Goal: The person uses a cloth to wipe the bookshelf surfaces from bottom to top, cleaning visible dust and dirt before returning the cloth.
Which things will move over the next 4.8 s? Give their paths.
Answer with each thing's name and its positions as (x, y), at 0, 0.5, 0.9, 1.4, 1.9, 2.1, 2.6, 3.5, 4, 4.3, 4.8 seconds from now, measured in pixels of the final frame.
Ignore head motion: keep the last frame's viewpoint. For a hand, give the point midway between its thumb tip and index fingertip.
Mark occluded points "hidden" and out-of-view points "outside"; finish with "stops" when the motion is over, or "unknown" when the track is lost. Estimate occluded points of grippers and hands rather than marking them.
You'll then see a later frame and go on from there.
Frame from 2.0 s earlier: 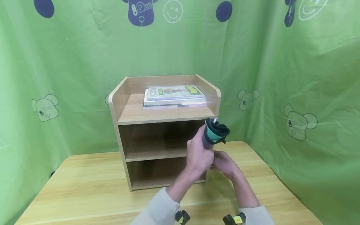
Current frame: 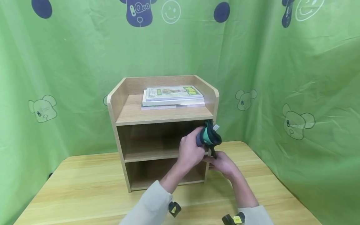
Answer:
gray and green cleaning cloth: (209, 136) (212, 135) (210, 145) (204, 152) (199, 152) (198, 150) (185, 105) (146, 110) (145, 113) (151, 113) (177, 111)
left hand: (212, 137) (214, 135) (212, 143) (210, 153) (207, 152) (205, 147) (189, 102) (155, 113) (154, 116) (162, 118) (192, 117)

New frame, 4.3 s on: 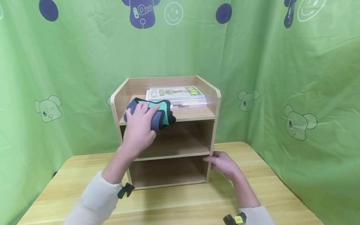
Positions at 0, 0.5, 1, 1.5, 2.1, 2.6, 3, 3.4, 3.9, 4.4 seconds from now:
gray and green cleaning cloth: (153, 113) (179, 112) (198, 110) (190, 112) (154, 113) (146, 113) (156, 113) (183, 110) (192, 110) (177, 113)
left hand: (164, 118) (194, 117) (213, 115) (201, 117) (166, 117) (161, 119) (171, 119) (199, 117) (208, 115) (188, 118)

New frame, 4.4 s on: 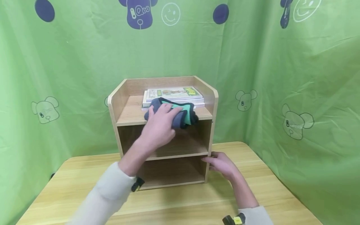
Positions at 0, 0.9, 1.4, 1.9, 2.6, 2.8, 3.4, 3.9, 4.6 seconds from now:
gray and green cleaning cloth: (174, 113) (145, 113) (139, 109) (152, 101) (138, 97) (137, 101) (134, 100) (133, 100) (136, 91)
left hand: (185, 118) (158, 118) (175, 118) (158, 103) (150, 103) (150, 110) (148, 108) (145, 114) (149, 100)

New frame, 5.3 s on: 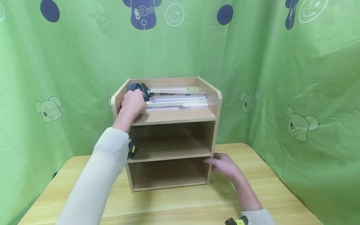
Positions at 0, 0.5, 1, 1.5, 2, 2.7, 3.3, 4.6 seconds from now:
left hand: (151, 104) (150, 112) (150, 101) (152, 105) (151, 105) (152, 97) (151, 105) (151, 104)

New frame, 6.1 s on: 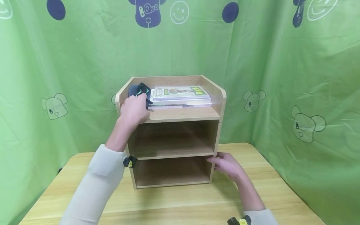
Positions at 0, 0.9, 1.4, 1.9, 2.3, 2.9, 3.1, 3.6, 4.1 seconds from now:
gray and green cleaning cloth: (141, 92) (127, 59) (128, 82) (130, 84) (131, 86) (128, 87) (125, 90) (123, 91) (131, 87)
left hand: (154, 107) (134, 64) (141, 93) (146, 88) (140, 85) (136, 86) (134, 93) (134, 94) (140, 88)

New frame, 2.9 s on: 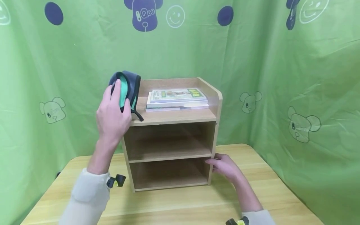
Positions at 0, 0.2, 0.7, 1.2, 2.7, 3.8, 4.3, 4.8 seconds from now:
gray and green cleaning cloth: (125, 90) (122, 93) (120, 94) (128, 90) (131, 91) (127, 101) (123, 107) (121, 122)
left hand: (133, 90) (132, 96) (131, 97) (138, 91) (139, 89) (138, 102) (126, 103) (124, 115)

